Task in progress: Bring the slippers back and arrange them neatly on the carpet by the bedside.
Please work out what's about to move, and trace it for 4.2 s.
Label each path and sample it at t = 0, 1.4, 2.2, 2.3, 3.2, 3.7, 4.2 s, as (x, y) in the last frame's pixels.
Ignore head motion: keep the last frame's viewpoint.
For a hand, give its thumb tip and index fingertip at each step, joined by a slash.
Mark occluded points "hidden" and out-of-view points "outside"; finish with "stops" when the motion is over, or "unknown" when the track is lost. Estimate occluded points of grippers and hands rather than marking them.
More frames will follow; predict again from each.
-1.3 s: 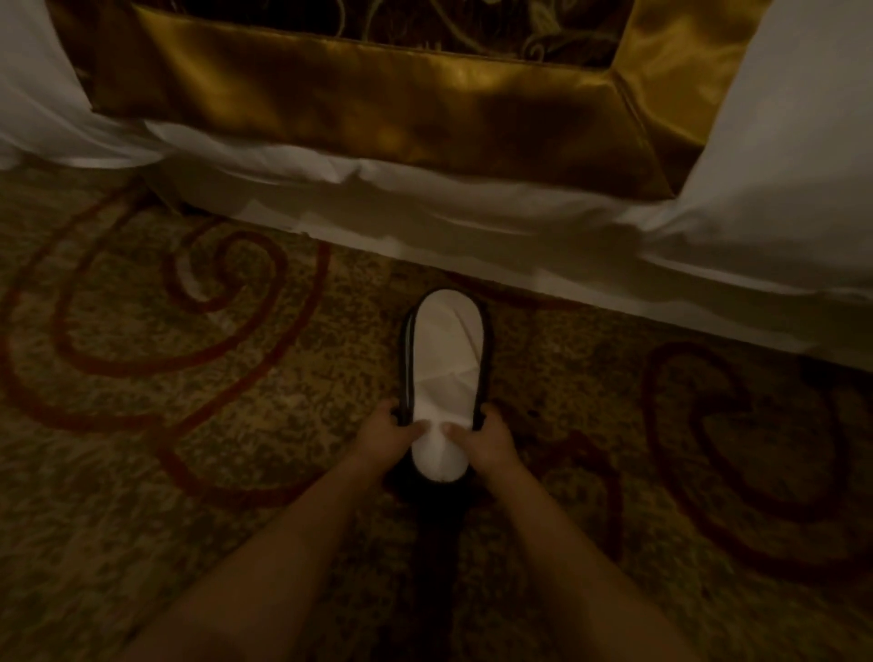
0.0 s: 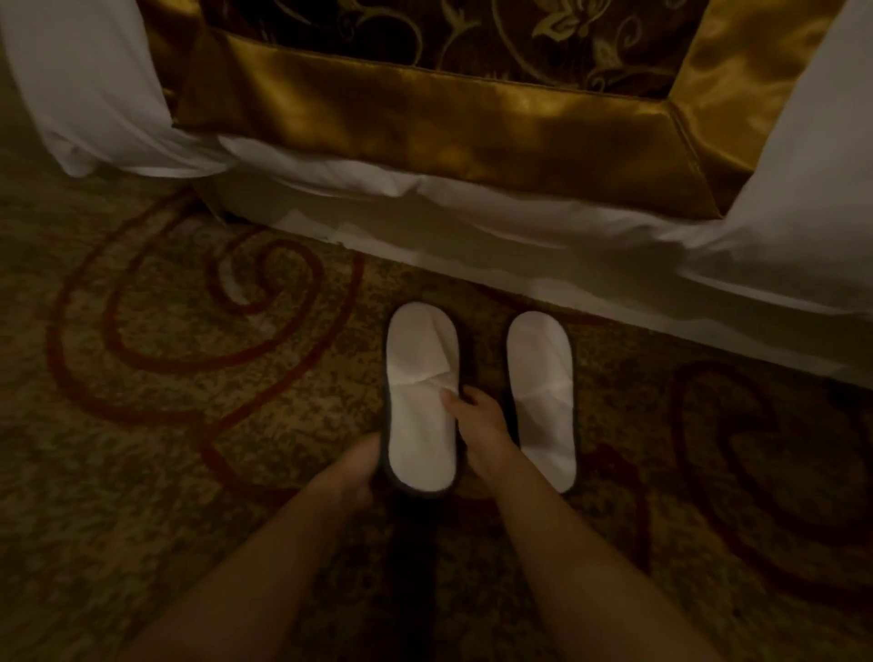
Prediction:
white slipper with dark trim: (421, 399) (405, 374) (410, 396) (413, 393) (425, 390) (425, 390) (428, 396)
white slipper with dark trim: (543, 399) (543, 399) (543, 399) (543, 399) (536, 401) (563, 401) (566, 406)
left hand: (406, 436)/(416, 438) (346, 365)/(317, 347) (384, 434)/(358, 386) (387, 437)/(360, 390) (529, 393)/(505, 379) (528, 363)/(522, 318) (468, 389)/(432, 332)
right hand: (441, 390)/(449, 385) (475, 341)/(477, 312) (423, 332)/(436, 303) (430, 326)/(443, 298) (564, 385)/(589, 344) (578, 378)/(587, 366) (562, 392)/(607, 379)

